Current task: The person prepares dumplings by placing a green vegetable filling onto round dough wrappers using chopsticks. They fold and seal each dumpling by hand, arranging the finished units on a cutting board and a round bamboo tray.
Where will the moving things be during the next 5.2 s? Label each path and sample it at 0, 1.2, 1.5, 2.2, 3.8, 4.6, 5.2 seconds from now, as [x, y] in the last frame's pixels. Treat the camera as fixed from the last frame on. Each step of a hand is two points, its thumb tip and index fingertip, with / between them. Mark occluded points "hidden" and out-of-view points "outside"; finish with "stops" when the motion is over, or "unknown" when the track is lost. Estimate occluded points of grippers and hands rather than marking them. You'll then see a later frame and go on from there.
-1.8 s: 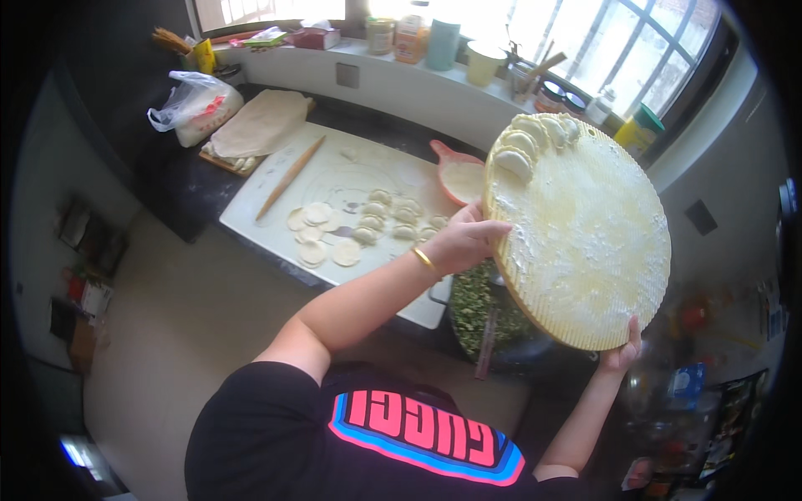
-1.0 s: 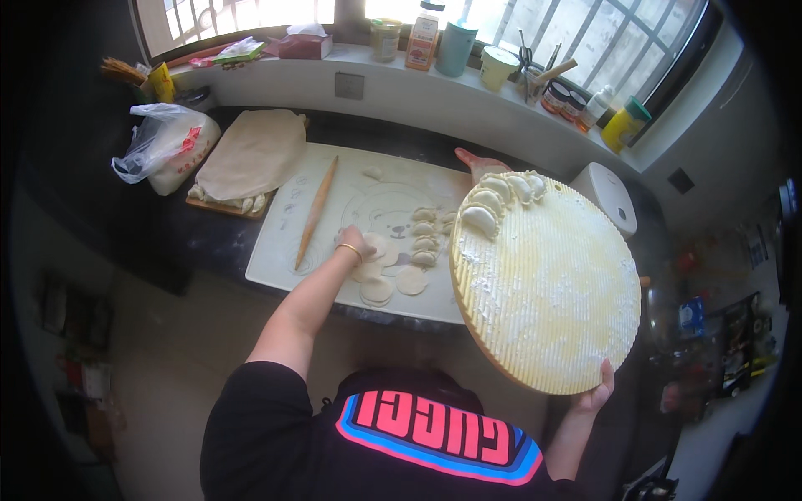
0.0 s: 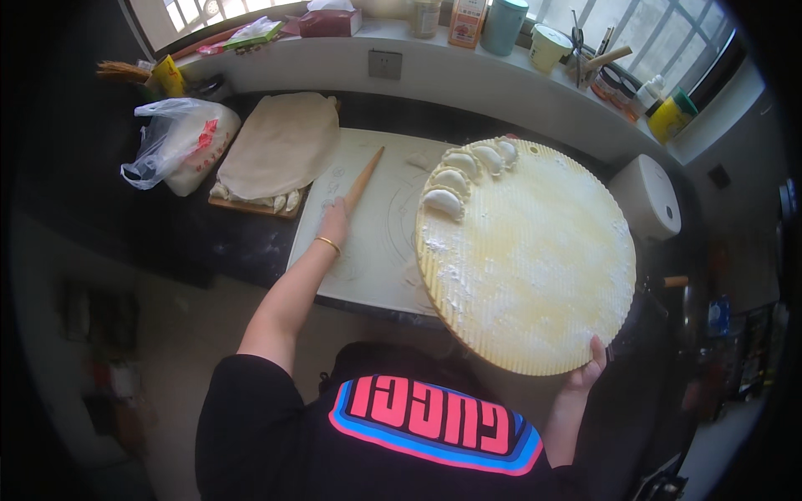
round bamboo tray: [526, 257] [310, 307] [344, 324] [359, 328] [361, 341] [386, 312] [395, 302]
small stack of dough wrappers: hidden [437, 256] [415, 214] [422, 233] [425, 231] [419, 193] [419, 193]
round dough wrapper: [464, 284] [464, 284] [463, 284] [461, 284] [508, 291] stops
folded dumpling: [478, 262] [478, 262] [478, 262] [478, 262] [478, 262] [492, 266] [500, 268]
left hand: [349, 218]/[340, 206] [247, 390]/[250, 355] [282, 403]/[282, 368] [292, 380]/[295, 353] [300, 401]/[302, 372] [315, 357]/[319, 332] [327, 334]/[315, 321]
right hand: [593, 339]/[584, 316] [407, 290]/[406, 260] [401, 241]/[401, 215] [464, 277]/[483, 267] [417, 243]/[425, 209] [479, 249]/[482, 230] [496, 266]/[502, 254]

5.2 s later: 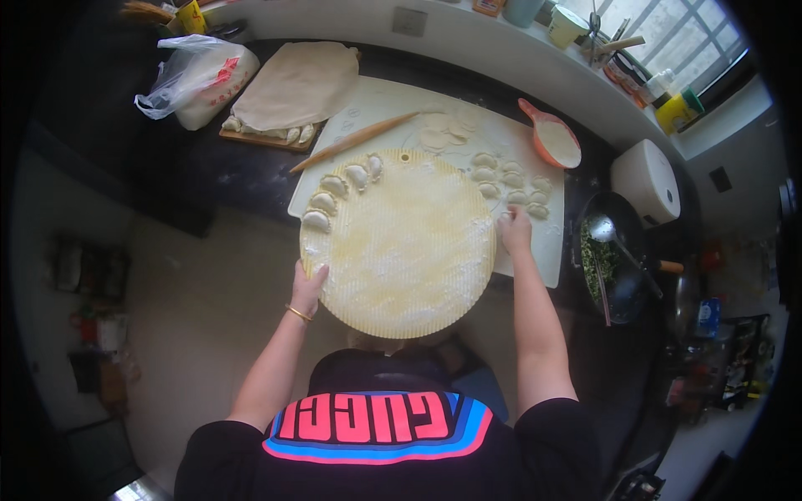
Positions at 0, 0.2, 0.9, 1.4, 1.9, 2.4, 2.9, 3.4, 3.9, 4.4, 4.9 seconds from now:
folded dumpling: [505, 217] [479, 200] [399, 163] stops
folded dumpling: [489, 190] [489, 190] [489, 190] [494, 185] [496, 189] [434, 163] [414, 165] stops
folded dumpling: [484, 175] [484, 175] [484, 175] [484, 175] [484, 175] [484, 175] [484, 175] [484, 175] [483, 173] [503, 207] [506, 191]
left hand: [327, 269]/[316, 257] [330, 275]/[320, 261] [330, 268]/[313, 247] [417, 256]/[414, 222] unknown
right hand: [500, 218]/[507, 208] [472, 199]/[476, 192] [397, 167]/[403, 157] [491, 183]/[497, 174] [495, 194]/[497, 184] [426, 161]/[432, 160] [411, 163]/[418, 159] [416, 165]/[425, 160] [483, 182]/[484, 166] [499, 214]/[505, 208] [497, 198]/[503, 191]

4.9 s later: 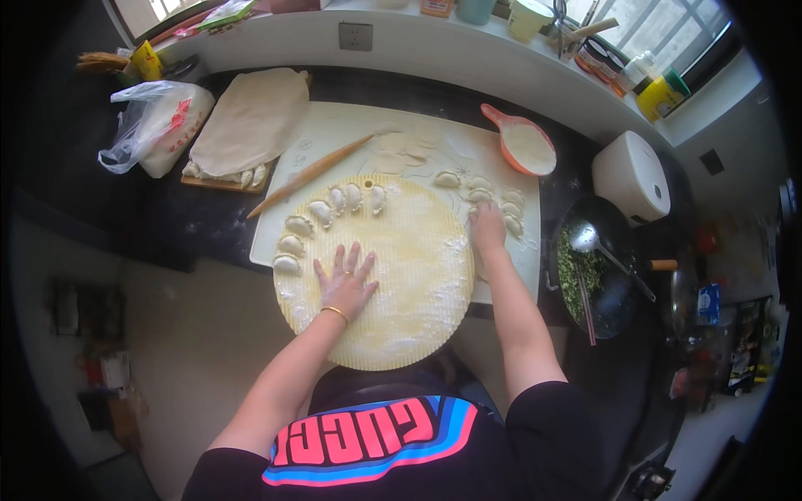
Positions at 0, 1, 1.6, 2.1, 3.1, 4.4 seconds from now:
folded dumpling: [475, 210] [398, 202] stops
folded dumpling: [479, 195] [479, 195] [460, 200] [443, 191] [413, 202] [414, 197]
right hand: [468, 216]/[474, 207] [407, 194]/[415, 187] [457, 206]/[460, 193] [437, 194]/[447, 187] [406, 215]/[416, 185] [446, 196]/[455, 186]

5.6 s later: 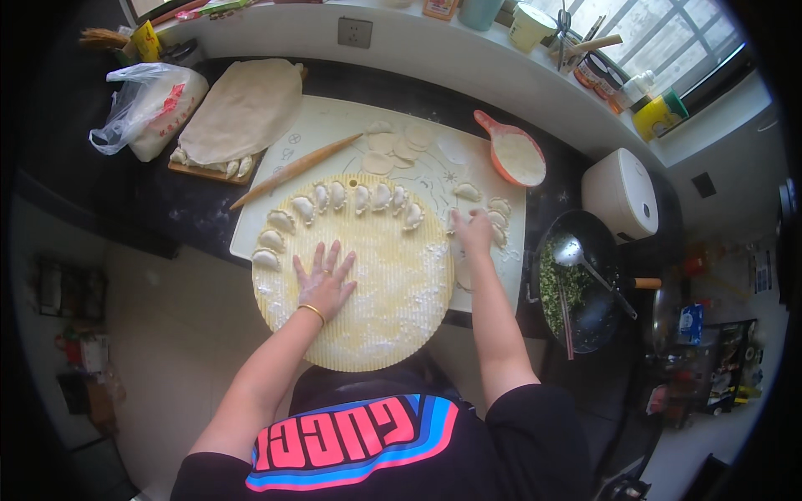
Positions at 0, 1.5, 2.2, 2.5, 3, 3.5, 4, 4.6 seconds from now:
folded dumpling: [454, 222] [427, 235] stops
folded dumpling: [467, 192] [461, 180] [444, 245] [439, 254] stops
folded dumpling: [497, 235] [497, 235] [497, 235] [486, 235] [465, 198] [485, 208] [401, 263] [366, 228]
right hand: [460, 217]/[469, 212] [462, 185]/[465, 178] [442, 240]/[452, 232] [471, 236]/[481, 231] [463, 201]/[471, 194] [478, 209]/[487, 208] [397, 263]/[407, 252] [362, 225]/[374, 217]

